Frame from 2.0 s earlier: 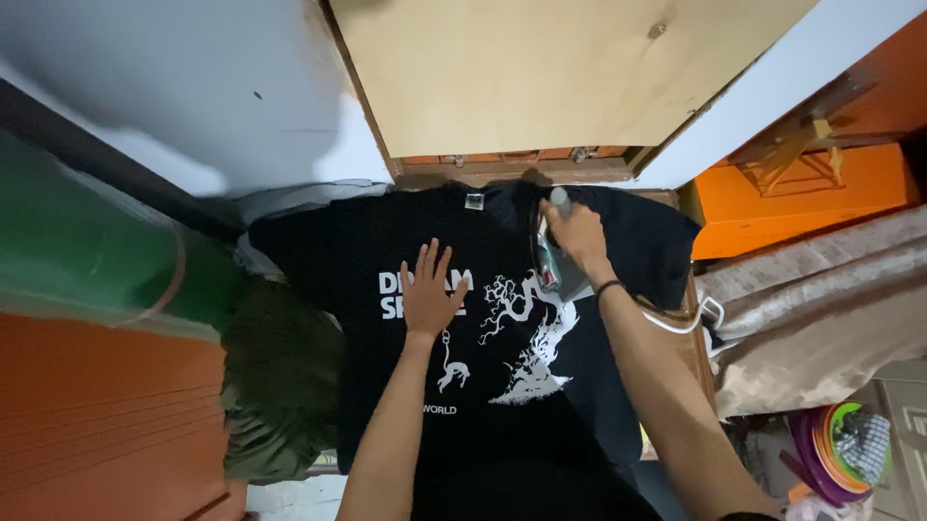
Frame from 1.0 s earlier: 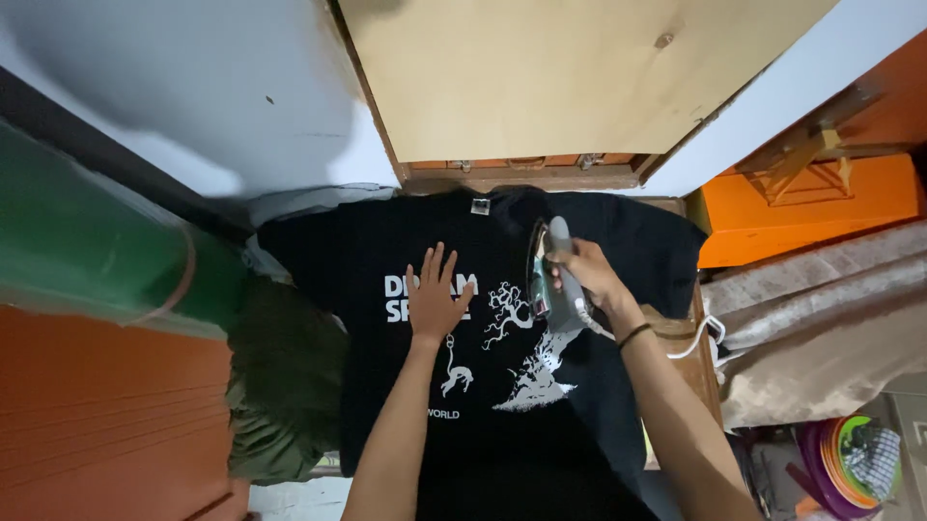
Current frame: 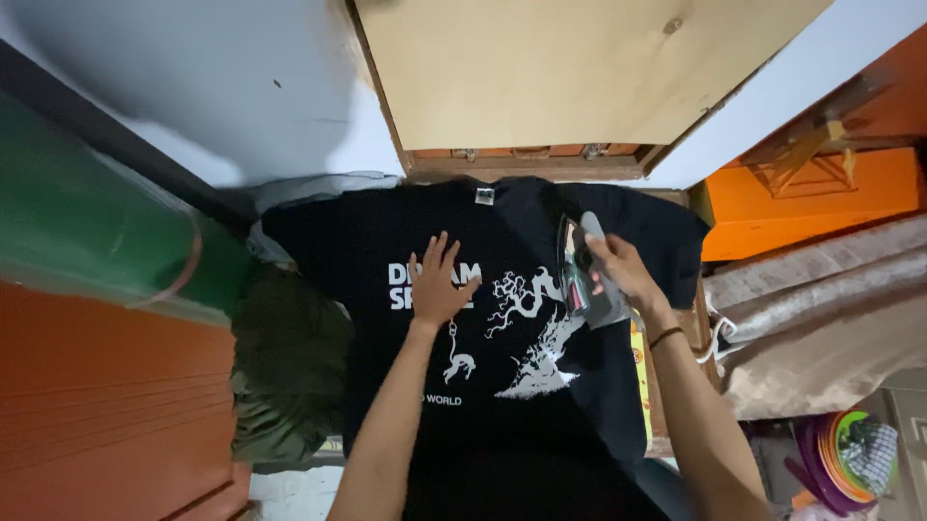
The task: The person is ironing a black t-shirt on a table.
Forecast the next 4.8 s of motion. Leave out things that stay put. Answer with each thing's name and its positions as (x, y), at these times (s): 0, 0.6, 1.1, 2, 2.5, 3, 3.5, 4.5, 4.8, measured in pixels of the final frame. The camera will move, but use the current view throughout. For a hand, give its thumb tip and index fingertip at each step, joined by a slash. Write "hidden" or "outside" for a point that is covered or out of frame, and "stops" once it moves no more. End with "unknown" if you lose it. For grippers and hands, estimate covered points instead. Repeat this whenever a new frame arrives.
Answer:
grey electric iron: (592, 271) (554, 275) (554, 273) (586, 252) (592, 288) (560, 261) (585, 248) (546, 259) (545, 273)
left hand: (475, 276)/(455, 242) (467, 289)/(447, 255) (461, 285)/(445, 254) (458, 282)/(442, 253) (519, 302)/(502, 267) (515, 306)/(512, 270) (515, 303)/(511, 270) (507, 304)/(502, 267) (507, 305)/(502, 267)
right hand: (588, 236)/(590, 256) (534, 251)/(556, 248) (534, 249)/(558, 249) (586, 222)/(610, 225) (591, 258)/(618, 262) (550, 242)/(569, 232) (593, 216)/(616, 225) (539, 228)/(562, 232) (539, 248)/(562, 249)

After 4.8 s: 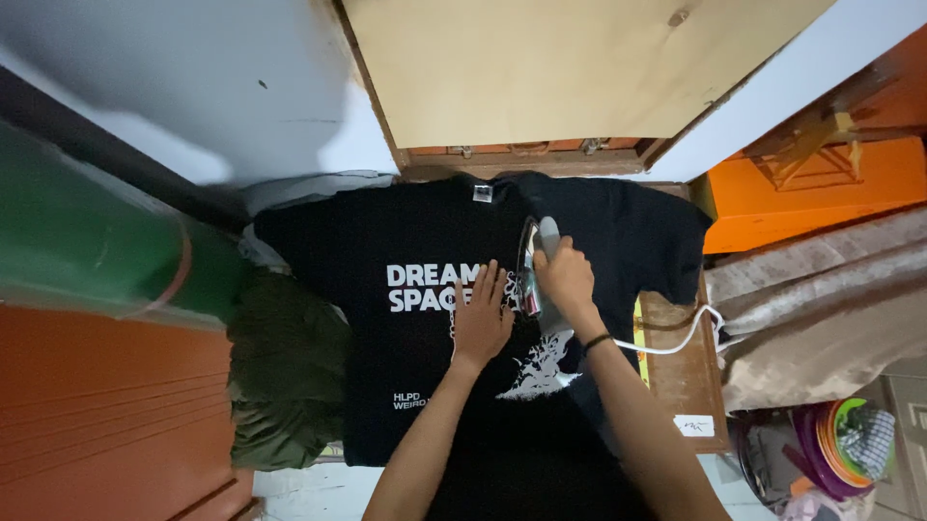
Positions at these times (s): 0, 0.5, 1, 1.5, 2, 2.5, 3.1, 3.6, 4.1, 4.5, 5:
grey electric iron: (545, 276) (547, 240) (591, 249) (586, 303) (585, 286) (568, 248) (547, 271) (509, 281) (458, 275) (414, 271) (433, 287)
left hand: (506, 309)/(501, 271) (507, 308)/(502, 271) (509, 308)/(503, 271) (505, 307)/(500, 270) (504, 307)/(500, 271) (505, 308)/(500, 272) (470, 295)/(461, 262) (423, 283)/(404, 253) (400, 283)/(396, 268) (362, 285)/(356, 265) (379, 272)/(380, 257)
right hand: (539, 252)/(562, 252) (539, 210)/(564, 215) (592, 219)/(619, 220) (583, 280)/(605, 281) (582, 261)/(607, 260) (561, 224)/(582, 220) (536, 260)/(552, 247) (499, 281)/(505, 263) (443, 254)/(458, 254) (398, 236)/(402, 239) (416, 260)/(427, 256)

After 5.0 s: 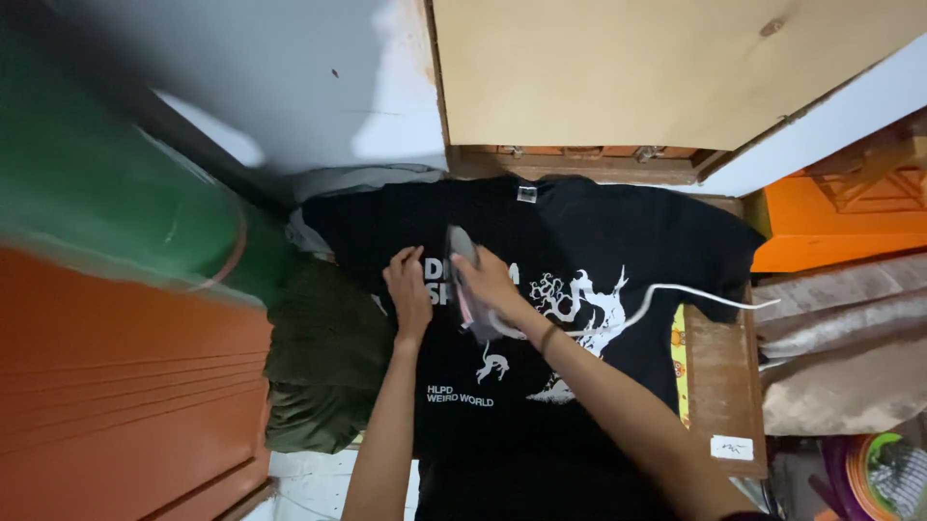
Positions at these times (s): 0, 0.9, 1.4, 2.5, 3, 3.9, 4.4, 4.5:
grey electric iron: (472, 284) (637, 254) (586, 310) (595, 255) (615, 287) (624, 285) (595, 261) (607, 259)
left hand: (420, 265)/(421, 250) (501, 286)/(475, 248) (503, 300)/(469, 249) (527, 334)/(499, 283) (528, 334)/(499, 282) (527, 332)/(498, 282) (541, 295)/(524, 243) (543, 298)/(526, 243)
right hand: (459, 256)/(467, 252) (642, 210)/(657, 230) (580, 277)/(595, 290) (590, 210)/(600, 228) (605, 248)/(606, 266) (635, 238)/(650, 258) (589, 219)/(600, 238) (601, 215)/(615, 230)

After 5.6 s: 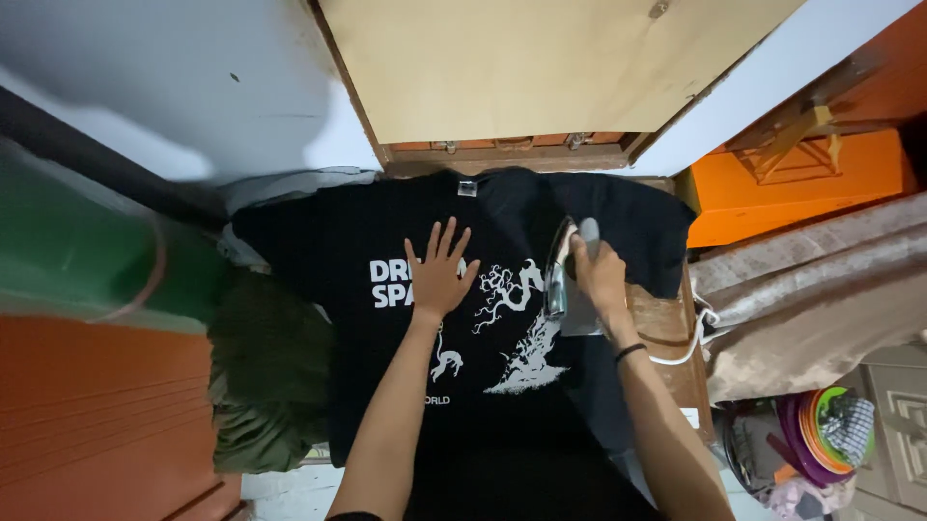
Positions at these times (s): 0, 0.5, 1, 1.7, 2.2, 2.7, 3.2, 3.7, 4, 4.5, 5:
grey electric iron: (577, 278) (554, 237) (543, 271) (567, 255) (560, 273) (555, 267) (540, 275) (561, 236) (581, 240) (556, 248) (530, 240)
left hand: (476, 262)/(468, 230) (477, 263)/(466, 230) (475, 262)/(465, 229) (475, 262)/(464, 229) (473, 242)/(468, 247) (450, 261)/(443, 264) (453, 265)/(443, 263) (462, 271)/(442, 263) stops
right hand: (575, 237)/(592, 252) (546, 198)/(558, 216) (536, 231)/(547, 246) (564, 214)/(571, 226) (550, 232)/(566, 246) (547, 226)/(559, 245) (532, 237)/(547, 244) (557, 190)/(568, 207) (578, 196)/(596, 212) (545, 206)/(554, 225) (523, 197)/(531, 218)

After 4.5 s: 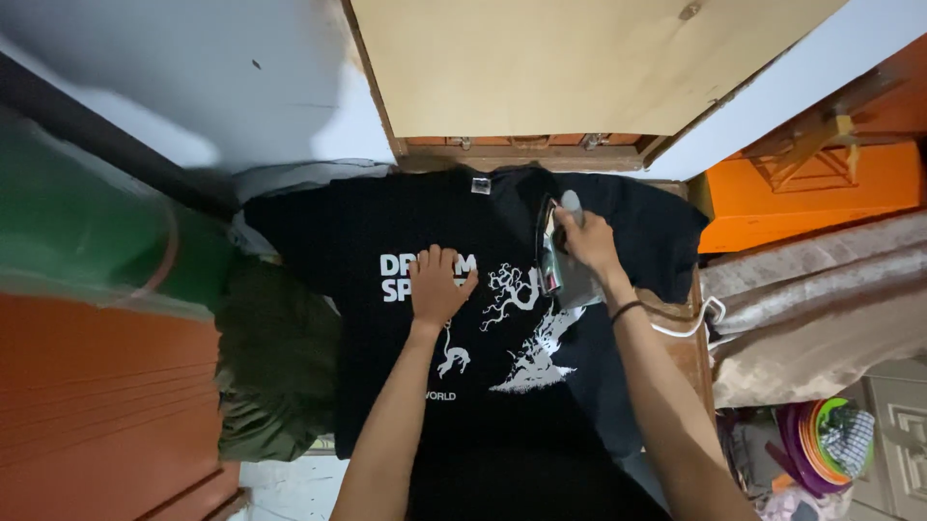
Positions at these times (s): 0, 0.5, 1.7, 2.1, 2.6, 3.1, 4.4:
grey electric iron: (568, 252) (543, 243) (566, 265) (562, 239) (581, 248) (582, 264) (569, 237)
right hand: (560, 209)/(567, 228) (537, 199)/(544, 221) (546, 229)/(556, 249) (555, 191)/(570, 210) (584, 201)/(601, 218) (584, 215)/(600, 234) (566, 197)/(577, 215)

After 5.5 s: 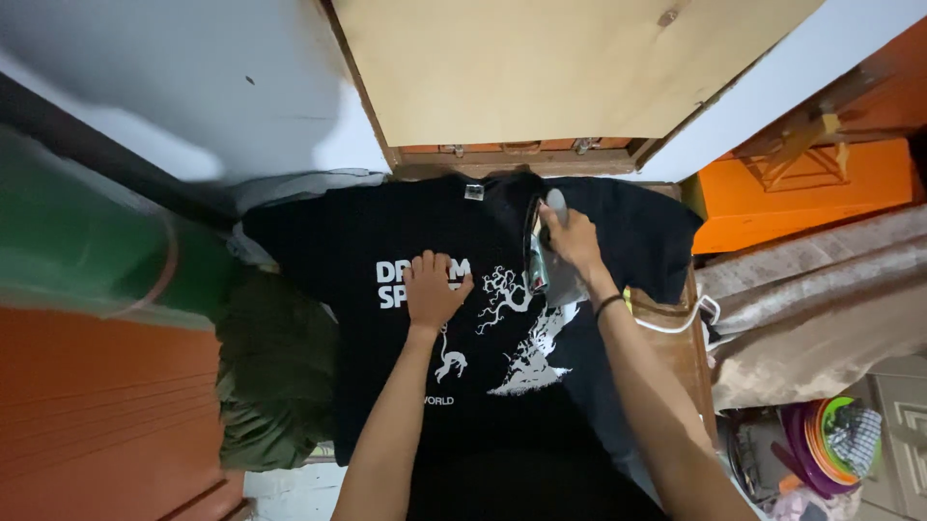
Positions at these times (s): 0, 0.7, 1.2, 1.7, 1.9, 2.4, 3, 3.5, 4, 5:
grey electric iron: (555, 250) (536, 239) (574, 276) (541, 240) (556, 263) (542, 274) (517, 288) (436, 277) (407, 265) (547, 257)
left hand: (468, 276)/(447, 267) (468, 274)/(447, 264) (466, 276)/(446, 264) (467, 274)/(446, 263) (467, 275)/(446, 263) (467, 274)/(447, 263) (441, 277)/(426, 257) (368, 245)/(359, 220) (366, 245)/(352, 220) (467, 274)/(441, 241)
right hand: (545, 210)/(559, 226) (530, 194)/(541, 211) (568, 237)/(577, 250) (531, 195)/(547, 211) (548, 224)/(565, 232) (525, 242)/(540, 253) (501, 255)/(506, 275) (418, 241)/(421, 258) (379, 227)/(398, 230) (540, 218)/(556, 234)

